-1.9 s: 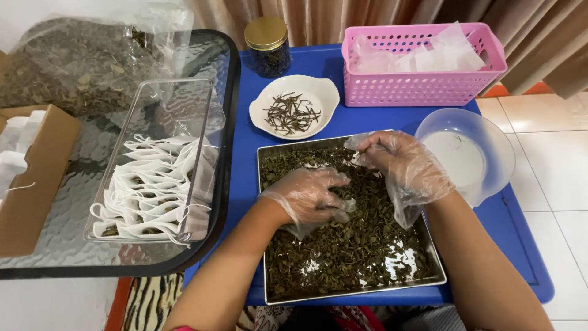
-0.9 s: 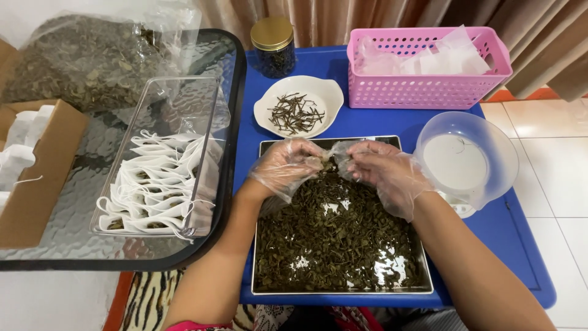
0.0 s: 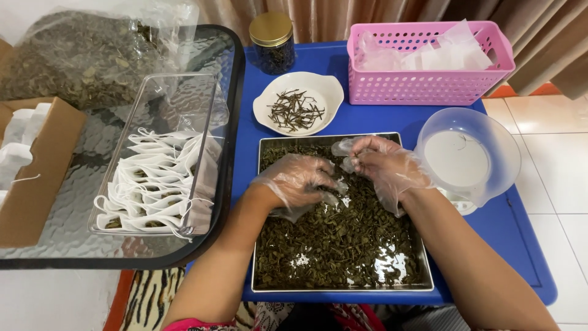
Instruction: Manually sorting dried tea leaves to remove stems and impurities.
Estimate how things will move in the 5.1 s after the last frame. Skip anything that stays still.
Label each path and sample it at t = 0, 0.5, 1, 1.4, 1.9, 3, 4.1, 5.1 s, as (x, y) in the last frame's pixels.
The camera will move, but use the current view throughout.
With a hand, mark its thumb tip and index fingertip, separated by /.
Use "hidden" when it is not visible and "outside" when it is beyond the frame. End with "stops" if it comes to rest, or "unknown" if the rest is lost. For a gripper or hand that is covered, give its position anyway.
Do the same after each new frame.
left hand: (334, 198)/(332, 188) (332, 175)/(328, 170) (329, 172)/(329, 159) (328, 177)/(328, 160) (328, 168)/(331, 153) (332, 175)/(330, 168) (325, 202)/(331, 178) (306, 168)/(328, 151)
right hand: (358, 158)/(353, 148) (359, 160)/(352, 154) (333, 176)/(326, 163) (337, 167)/(334, 164) (335, 162)/(334, 154) (347, 161)/(346, 155) (365, 139)/(367, 134) (309, 80)/(305, 82)

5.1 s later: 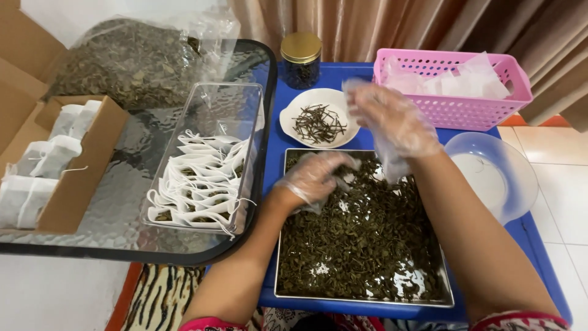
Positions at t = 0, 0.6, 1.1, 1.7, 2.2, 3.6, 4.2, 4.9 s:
left hand: (335, 177)/(357, 162) (337, 163)/(343, 144) (340, 169)/(344, 142) (346, 163)/(351, 140) (343, 161)/(347, 149) (341, 159)/(339, 155) (351, 163)/(349, 167) (320, 168)/(337, 170)
right hand: (351, 94)/(342, 96) (354, 161)/(348, 145) (353, 171)/(347, 154) (362, 164)/(359, 157) (375, 147)/(374, 140) (370, 161)/(364, 154) (360, 158)/(354, 164) (352, 194)/(350, 193)

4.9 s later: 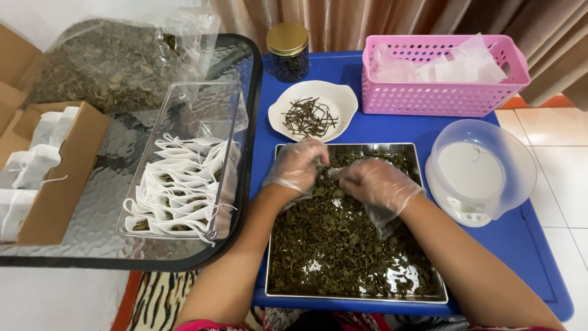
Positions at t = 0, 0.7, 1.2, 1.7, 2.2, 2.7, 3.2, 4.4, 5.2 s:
left hand: (307, 166)/(324, 167) (320, 186)/(312, 182) (330, 186)/(345, 181) (322, 192)/(346, 190) (331, 191)/(331, 186) (331, 195)/(329, 193) (328, 196)/(328, 194) (338, 179)/(336, 169) (343, 172)/(339, 173)
right hand: (340, 191)/(338, 190) (342, 165)/(346, 165) (350, 161)/(345, 162) (360, 153)/(347, 153) (367, 143)/(355, 144) (371, 136)/(361, 140) (326, 95)/(327, 96) (338, 165)/(331, 160) (354, 163)/(353, 155)

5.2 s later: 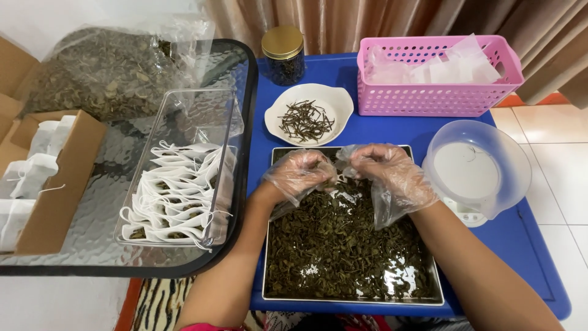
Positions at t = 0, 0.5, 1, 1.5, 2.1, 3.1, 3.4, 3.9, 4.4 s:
left hand: (339, 174)/(335, 175) (329, 167)/(329, 177) (345, 213)/(345, 186) (321, 181)/(315, 174) (327, 194)/(329, 180) (334, 174)/(324, 158) (337, 178)/(331, 162) (326, 162)/(317, 153) (331, 167)/(322, 154)
right hand: (350, 165)/(349, 157) (358, 161)/(348, 163) (361, 157)/(350, 157) (367, 149)/(356, 147) (366, 154)/(358, 150) (335, 188)/(330, 190) (334, 195)/(333, 198) (332, 174)/(333, 170) (337, 168)/(335, 166)

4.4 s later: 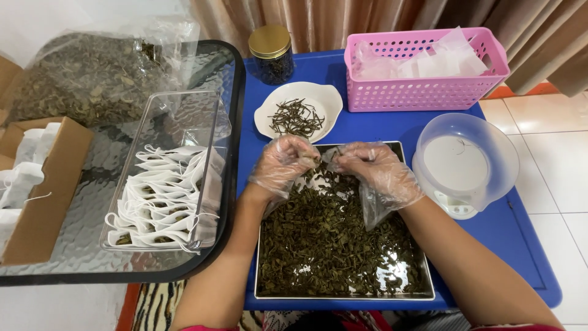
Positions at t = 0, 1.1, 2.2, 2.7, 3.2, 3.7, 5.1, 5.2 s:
left hand: (321, 162)/(312, 150) (332, 184)/(323, 170) (276, 141)/(276, 142) (281, 142)/(287, 147) (269, 139)/(275, 140) (271, 140)/(275, 141) (282, 142)/(282, 138) (275, 140)/(282, 143)
right hand: (326, 163)/(325, 161) (335, 161)/(334, 164) (304, 134)/(294, 123) (324, 250)/(298, 208) (290, 208)/(279, 177) (275, 273)/(273, 215) (347, 277)/(329, 211) (338, 251)/(326, 206)

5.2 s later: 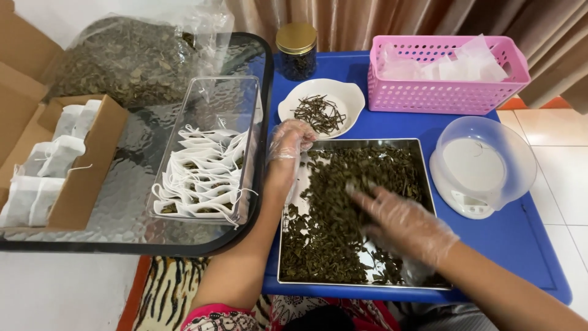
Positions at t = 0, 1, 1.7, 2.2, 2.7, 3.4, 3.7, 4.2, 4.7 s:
left hand: (302, 130)/(308, 134) (312, 131)/(317, 133) (342, 158)/(348, 151) (357, 208)/(360, 184) (347, 184)/(345, 181) (366, 181)/(356, 178) (366, 180)/(351, 183) (359, 186)/(352, 191) (361, 177)/(344, 185)
right hand: (362, 238)/(351, 195) (319, 218)/(307, 197) (391, 171)/(378, 165) (360, 202)/(359, 199) (376, 175)/(362, 166) (373, 172)/(367, 170) (371, 174)/(366, 174) (371, 175)/(365, 173) (383, 168)/(375, 169)

